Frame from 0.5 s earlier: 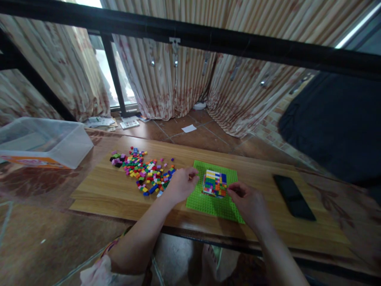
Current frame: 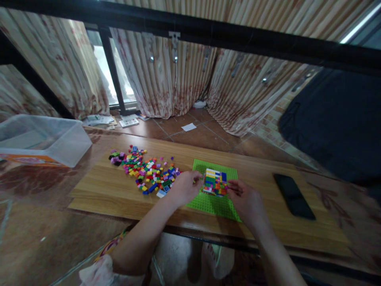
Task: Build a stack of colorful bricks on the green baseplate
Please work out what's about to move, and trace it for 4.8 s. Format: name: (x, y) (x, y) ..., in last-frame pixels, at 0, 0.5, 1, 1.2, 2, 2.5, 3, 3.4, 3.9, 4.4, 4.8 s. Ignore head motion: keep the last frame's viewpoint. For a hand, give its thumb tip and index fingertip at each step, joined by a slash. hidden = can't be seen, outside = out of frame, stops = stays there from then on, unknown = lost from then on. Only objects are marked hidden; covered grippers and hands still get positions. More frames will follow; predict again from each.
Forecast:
small toy brick: hidden hidden hidden hidden hidden hidden hidden hidden hidden (207, 180) (229, 187)
left hand: (201, 182)/(205, 184) (201, 183)/(205, 185) (203, 186)/(206, 188) (204, 185)/(206, 188) (205, 188)/(206, 188) (208, 198)/(207, 197) (202, 191)/(203, 192) (174, 163)/(179, 162) (175, 166)/(179, 165) (181, 169)/(184, 169) (187, 172)/(191, 175)
right hand: (227, 188)/(226, 184) (226, 186)/(225, 183) (227, 185)/(226, 183) (226, 185)/(225, 183) (228, 182)/(226, 183) (228, 182)/(227, 183) (229, 177)/(230, 177) (186, 191)/(181, 191) (179, 192)/(173, 191) (211, 184)/(205, 183) (231, 189)/(227, 187)

